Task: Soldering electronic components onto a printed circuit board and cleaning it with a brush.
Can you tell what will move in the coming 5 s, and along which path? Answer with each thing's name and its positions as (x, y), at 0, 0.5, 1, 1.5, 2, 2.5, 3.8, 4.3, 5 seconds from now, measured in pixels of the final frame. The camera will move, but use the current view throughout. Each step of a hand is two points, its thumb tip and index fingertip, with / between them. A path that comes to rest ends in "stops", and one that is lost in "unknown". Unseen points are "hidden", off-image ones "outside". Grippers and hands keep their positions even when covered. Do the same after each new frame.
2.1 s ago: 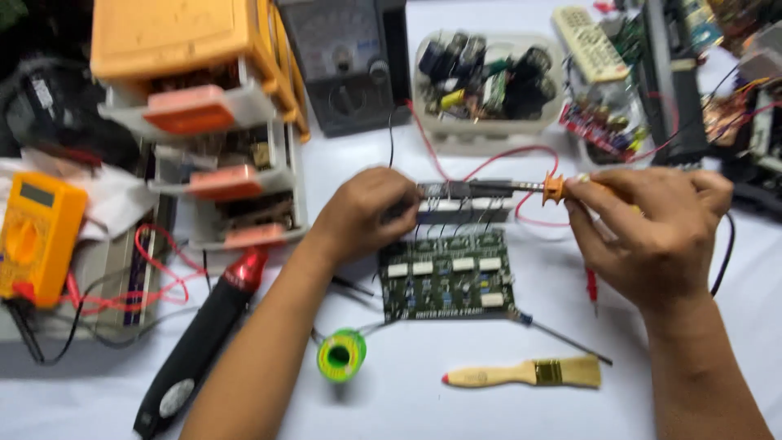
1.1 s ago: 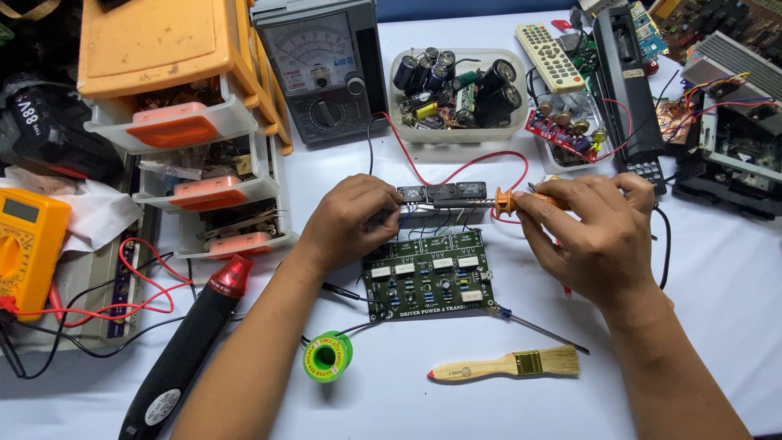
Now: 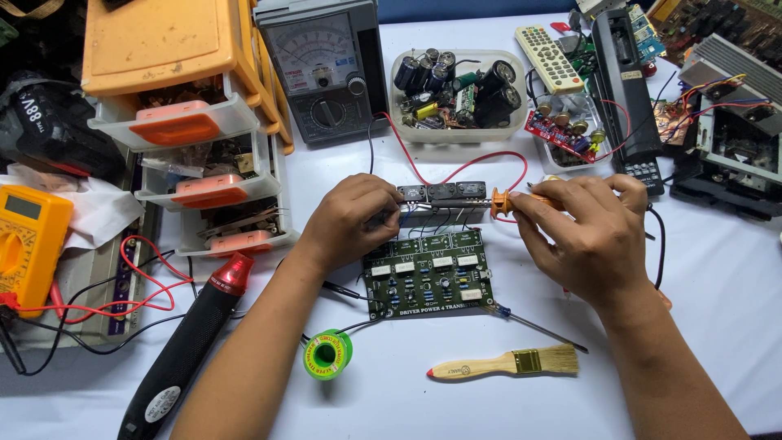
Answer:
orange-handled soldering iron: (501, 203) (525, 193) (533, 196) (528, 198) (527, 200) (527, 201) (525, 200) (549, 190) (546, 190)
left hand: (396, 212)/(392, 213) (401, 213)/(398, 212) (416, 205)/(413, 209) (414, 209)/(413, 208) (413, 207)/(412, 208) (413, 206)/(413, 208) (414, 206)/(414, 207) (423, 191)/(417, 189) (399, 185)/(391, 186)
right hand: (515, 197)/(514, 200) (540, 188)/(541, 194) (549, 188)/(546, 193) (546, 190)/(544, 199) (547, 192)/(542, 199) (546, 191)/(545, 200) (543, 190)/(543, 200) (562, 184)/(565, 187) (560, 185)/(559, 189)

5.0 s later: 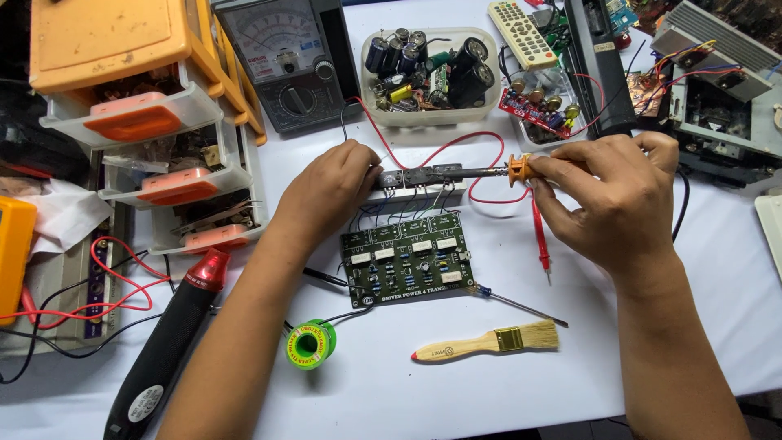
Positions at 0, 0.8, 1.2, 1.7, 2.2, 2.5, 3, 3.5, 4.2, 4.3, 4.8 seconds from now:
orange-handled soldering iron: (519, 169) (510, 173) (508, 177) (506, 178) (505, 179) (505, 179) (507, 180) (507, 179) (519, 174) stops
left hand: (375, 171)/(367, 173) (397, 184)/(389, 187) (397, 188)/(385, 193) (398, 189)/(384, 195) (398, 191)/(385, 196) (398, 190)/(382, 197) (399, 191)/(381, 197) (397, 190)/(382, 196) (390, 186)/(379, 190) stops

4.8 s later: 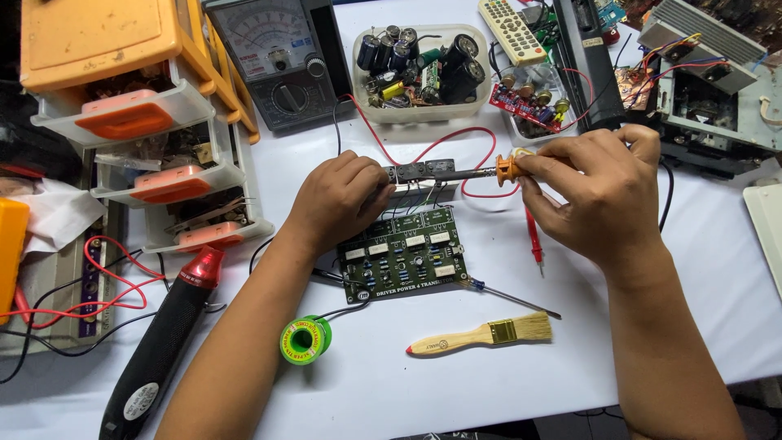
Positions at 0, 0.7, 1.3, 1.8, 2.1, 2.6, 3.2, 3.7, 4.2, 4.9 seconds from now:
orange-handled soldering iron: (506, 169) (502, 171) (502, 172) (527, 160) (543, 155) (539, 160) (532, 164) (522, 165) stops
left hand: (388, 184)/(378, 185) (387, 184)/(377, 186) (388, 184)/(378, 186) (391, 175)/(384, 174) (403, 170)/(393, 169) (402, 177)/(400, 175) (399, 180)/(398, 186) stops
right hand: (526, 163)/(519, 162) (524, 167)/(516, 165) (523, 167)/(516, 167) (546, 160)/(541, 156) (558, 151)/(559, 153) (559, 158)/(552, 157) (552, 167)/(544, 158) (541, 167)/(534, 163) stops

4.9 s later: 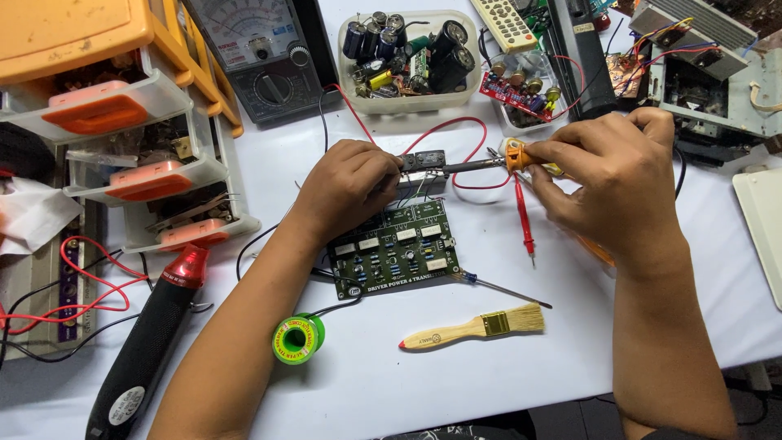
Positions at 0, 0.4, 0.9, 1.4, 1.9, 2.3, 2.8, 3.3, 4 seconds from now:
right hand: (537, 157)/(528, 153) (537, 158)/(529, 153) (538, 157)/(528, 152) (537, 158)/(530, 150) (536, 158)/(528, 151) (537, 159)/(530, 152) (552, 151)/(543, 149) (545, 155)/(535, 150) (544, 156)/(536, 151)

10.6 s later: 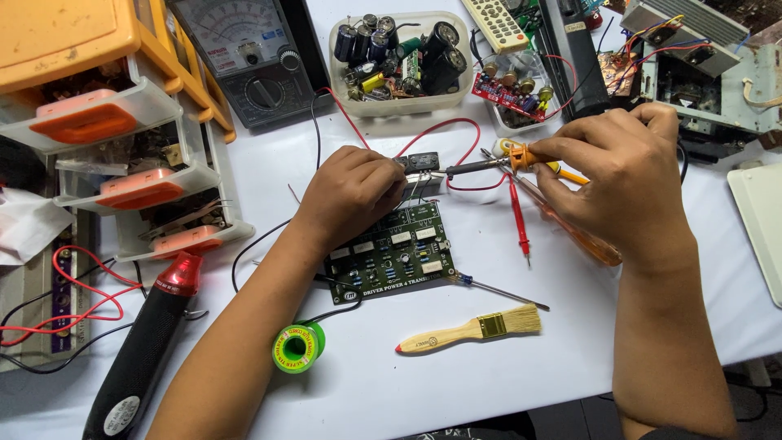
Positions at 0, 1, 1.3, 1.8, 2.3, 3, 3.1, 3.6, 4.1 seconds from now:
orange-handled soldering iron: (519, 156) (520, 158) (519, 157) (524, 150) (497, 162) (486, 162) (488, 160) (499, 150) (498, 149)
short piece of solder wire: hidden hidden hidden hidden (296, 117) (305, 216) (305, 214) hidden hidden
left hand: (395, 173)/(392, 184) (395, 172)/(392, 183) (396, 173)/(392, 183) (390, 165)/(384, 169) (268, 144)/(270, 149) (287, 230)/(286, 231) (285, 231)/(284, 230) (292, 235)/(292, 232) (283, 238)/(281, 234)
right hand: (541, 155)/(533, 153) (542, 156)/(534, 153) (540, 155)/(533, 154) (541, 145)/(540, 147) (509, 158)/(510, 159) (496, 158)/(503, 161) (498, 159)/(504, 157) (513, 152)/(514, 145) (514, 151)/(515, 151)

